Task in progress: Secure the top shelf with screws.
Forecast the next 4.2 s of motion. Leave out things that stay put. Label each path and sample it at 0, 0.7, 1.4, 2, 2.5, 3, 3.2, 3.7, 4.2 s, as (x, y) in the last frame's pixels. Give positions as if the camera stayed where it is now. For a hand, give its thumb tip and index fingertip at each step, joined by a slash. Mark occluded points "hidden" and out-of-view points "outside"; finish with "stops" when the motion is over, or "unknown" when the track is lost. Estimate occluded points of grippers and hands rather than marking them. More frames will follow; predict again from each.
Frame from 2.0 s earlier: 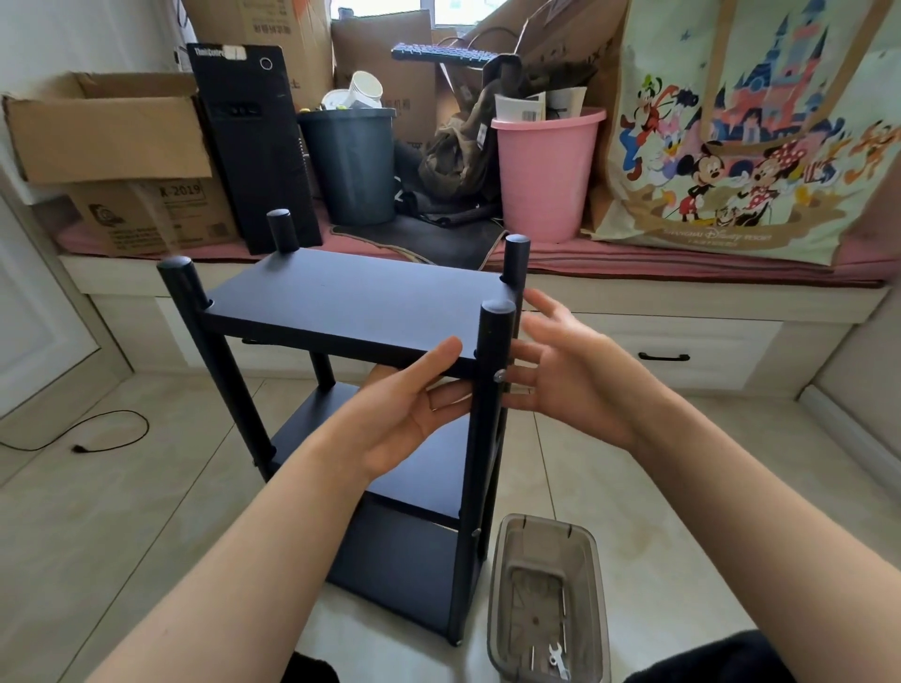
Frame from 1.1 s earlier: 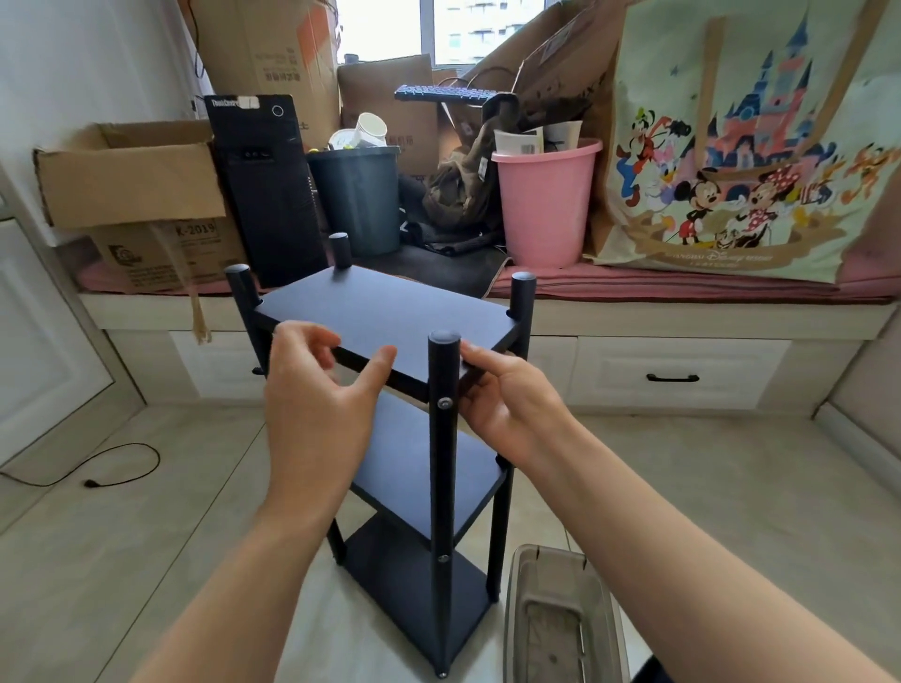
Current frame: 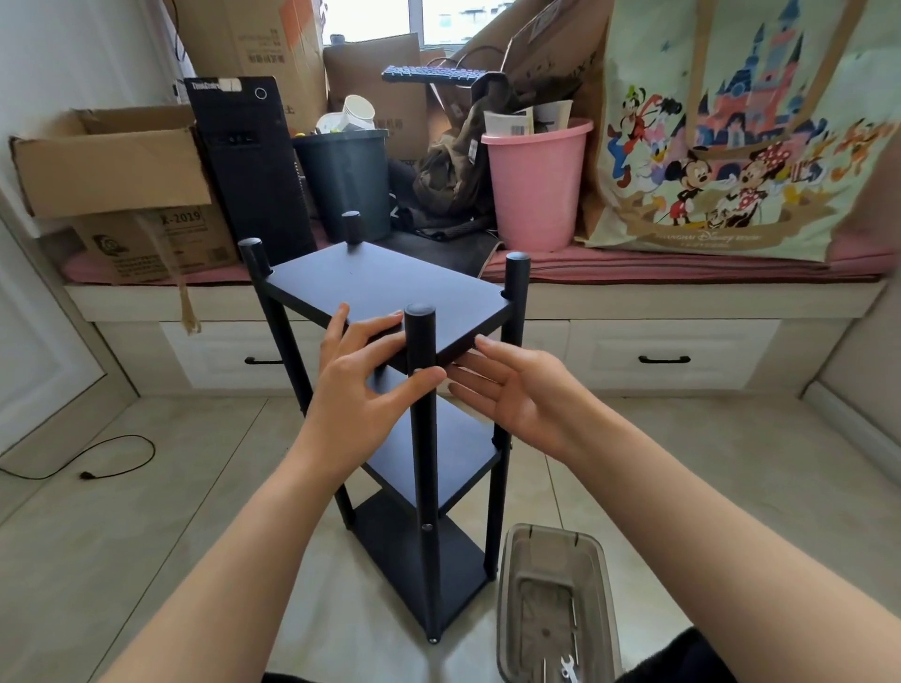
black three-tier shelf rack: (408, 444) (423, 443) (442, 428) (445, 426) (444, 428) (443, 433) (428, 440) (408, 459) (380, 414)
left hand: (437, 370)/(423, 329) (441, 367)/(432, 337) (446, 365)/(438, 327) (449, 367)/(439, 329) (446, 366)/(439, 326) (453, 365)/(446, 336) (454, 367)/(446, 335) (449, 364)/(432, 323) (427, 332)/(407, 310)
right hand: (471, 341)/(450, 344) (560, 573)/(551, 577) (550, 663)/(549, 664) (523, 672)/(525, 663) (525, 655)/(522, 658) (529, 636)/(516, 636) (516, 584)/(519, 584) (463, 409)/(450, 416) (429, 377)/(415, 393)

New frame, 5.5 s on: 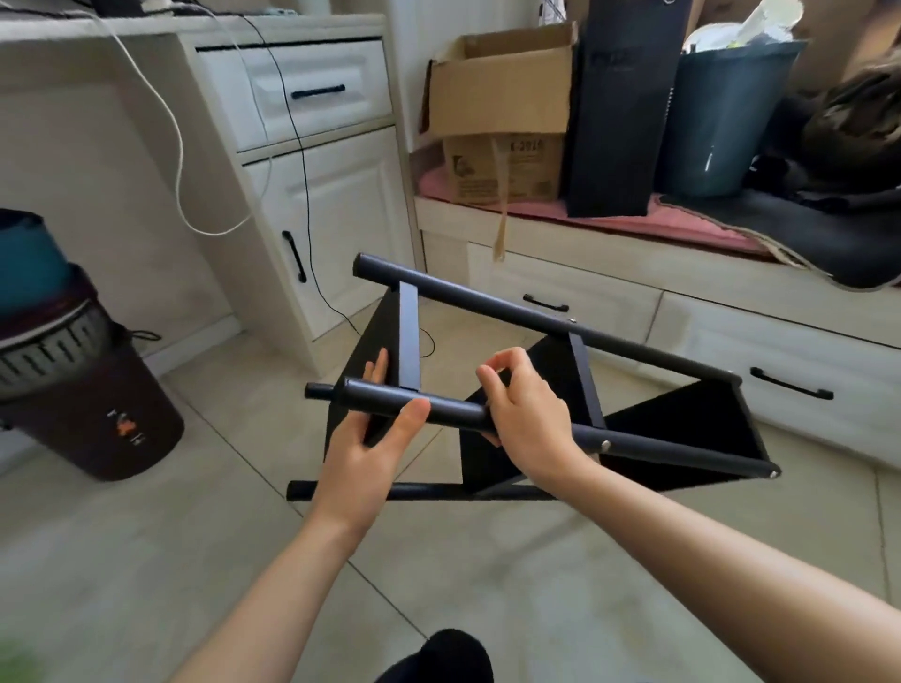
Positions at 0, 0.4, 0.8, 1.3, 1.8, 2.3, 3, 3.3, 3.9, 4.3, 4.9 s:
black three-tier shelf rack: (542, 408) (564, 455) (585, 484) (588, 502) (585, 509) (581, 489) (564, 469) (567, 473) stops
left hand: (429, 397)/(404, 355) (430, 473)/(410, 426) (452, 493)/(444, 471) (449, 531)/(441, 493) (450, 551)/(404, 466) (448, 552)/(460, 502) (452, 553)/(460, 509) (451, 553)/(459, 507) (450, 556)/(457, 509) (451, 555)/(456, 498) (451, 556)/(453, 499)
right hand: (477, 366)/(483, 368) (481, 424)/(489, 428) (496, 455)/(502, 455) (497, 482)/(502, 486) (491, 515)/(493, 521) (479, 522)/(474, 521) (450, 525)/(443, 532) (443, 530)/(430, 541) (436, 535)/(436, 543) stops

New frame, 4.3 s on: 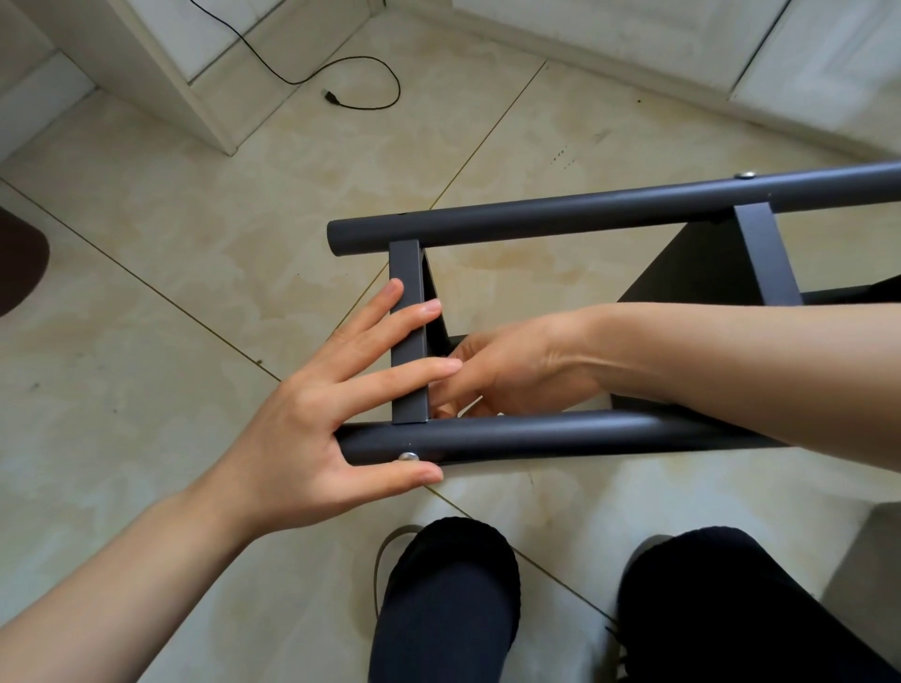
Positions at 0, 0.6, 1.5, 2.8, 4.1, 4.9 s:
left hand: (448, 450)/(451, 341) (449, 451)/(446, 341) (448, 447)/(449, 340) (447, 437)/(447, 329) (447, 437)/(447, 326) (449, 430)/(449, 321)
right hand: (420, 407)/(410, 422) (422, 408)/(420, 429) (426, 402)/(430, 418) (433, 404)/(429, 414) (420, 396)/(413, 408) (427, 389)/(415, 402)

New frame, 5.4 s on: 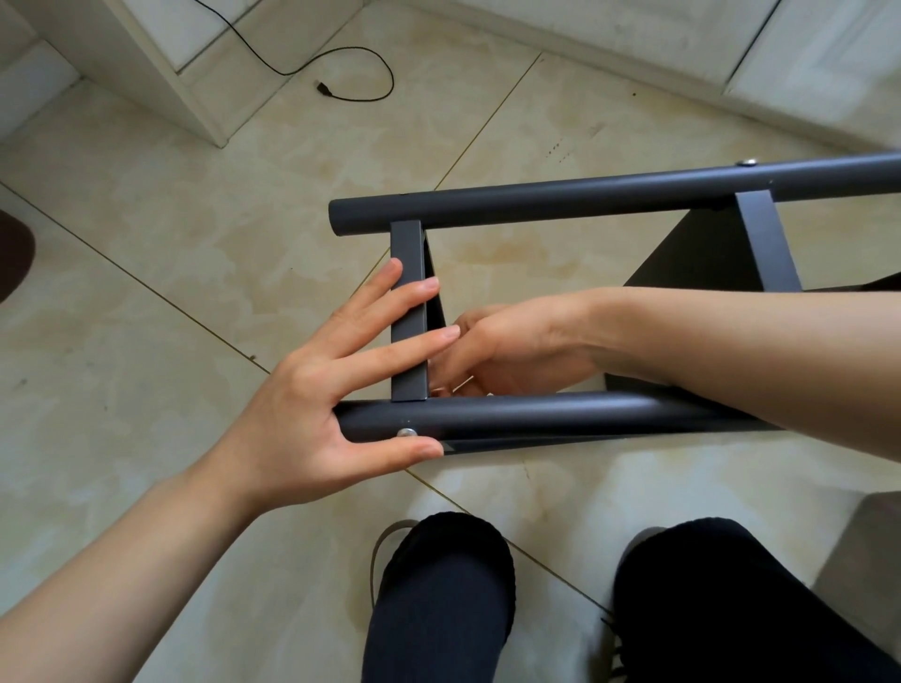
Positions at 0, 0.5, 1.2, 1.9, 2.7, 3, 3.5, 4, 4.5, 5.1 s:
black three-tier shelf rack: (697, 275) (699, 276) (759, 337) (747, 315) outside hidden hidden hidden hidden hidden
left hand: (446, 424)/(442, 313) (441, 431)/(436, 313) (441, 429)/(289, 294) (405, 318)/(420, 306) unknown
right hand: (425, 389)/(415, 404) (418, 388)/(408, 401) (585, 399)/(569, 385) (617, 341)/(592, 329) unknown

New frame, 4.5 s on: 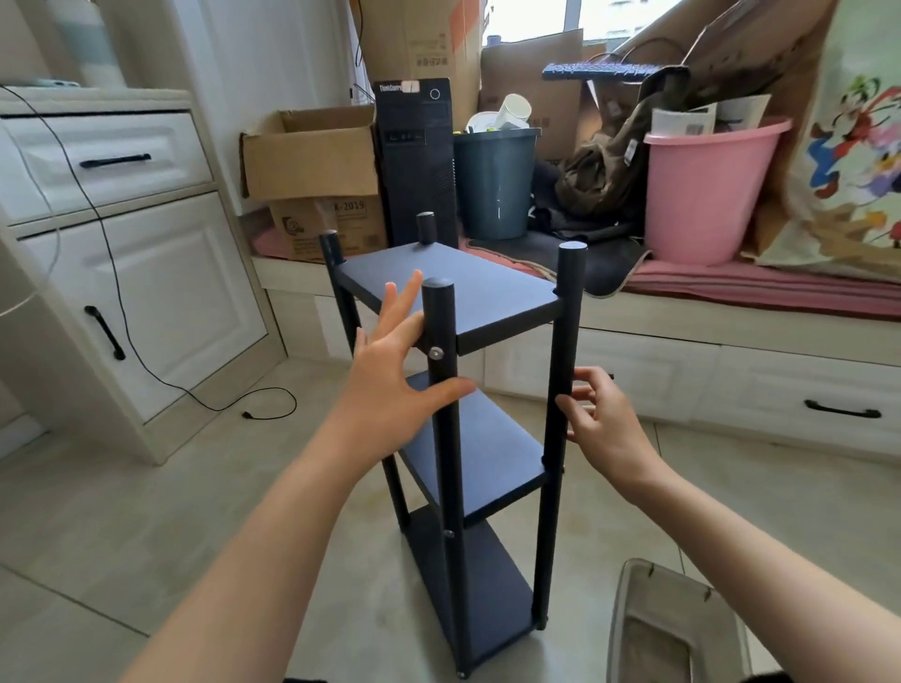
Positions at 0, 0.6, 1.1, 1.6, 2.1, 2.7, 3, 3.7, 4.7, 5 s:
black three-tier shelf rack: (465, 444) (497, 432) (508, 455) (516, 470) (525, 481) (524, 478) (528, 479) (550, 481) (607, 464) (612, 456)
left hand: (473, 383)/(465, 305) (443, 372)/(449, 291) (472, 381)/(431, 264) (533, 365)/(535, 384) (570, 368)/(576, 366) (569, 369)/(579, 375) (572, 365)/(581, 366) (613, 404)/(604, 379) (640, 408)/(653, 415) (636, 410)/(652, 409)
right hand: (562, 395)/(558, 378) (564, 436)/(575, 423) (565, 481)/(584, 461) (605, 413)/(604, 381) (611, 345)/(600, 320) (606, 343)/(603, 323) (600, 348)/(594, 317) (706, 413)/(689, 404) outside outside

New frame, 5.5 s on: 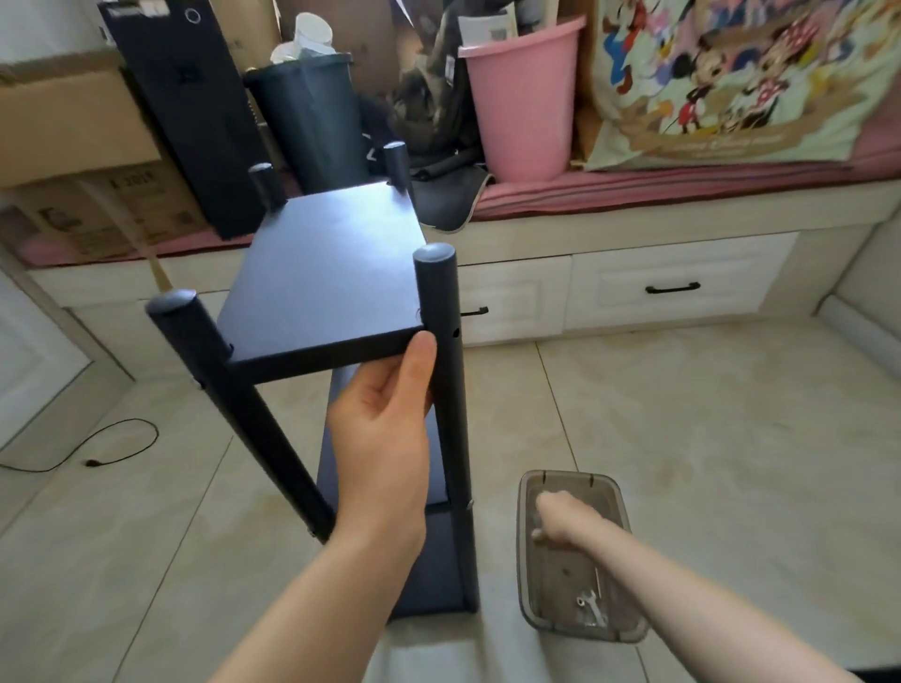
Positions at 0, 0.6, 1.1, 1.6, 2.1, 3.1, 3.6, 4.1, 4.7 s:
black three-tier shelf rack: (387, 430) (356, 450) stops
long silver screw: hidden (488, 359) (481, 347) (476, 334) (473, 337) (459, 335) (461, 337) (457, 338) hidden
left hand: (425, 340)/(440, 333) (409, 336)/(412, 326) (425, 344)/(416, 323) (425, 343)/(428, 325) (424, 344)/(427, 325) (422, 337)/(423, 325) (420, 338)/(432, 326) (420, 339)/(425, 321) (418, 339)/(422, 320)
right hand: (536, 530)/(544, 529) (504, 372)/(508, 390) (500, 358)/(506, 375) (496, 336)/(493, 350) (483, 339)/(490, 349) (465, 343)/(476, 336) (466, 347)/(480, 341) (457, 339)/(475, 333) (448, 336)/(470, 331)

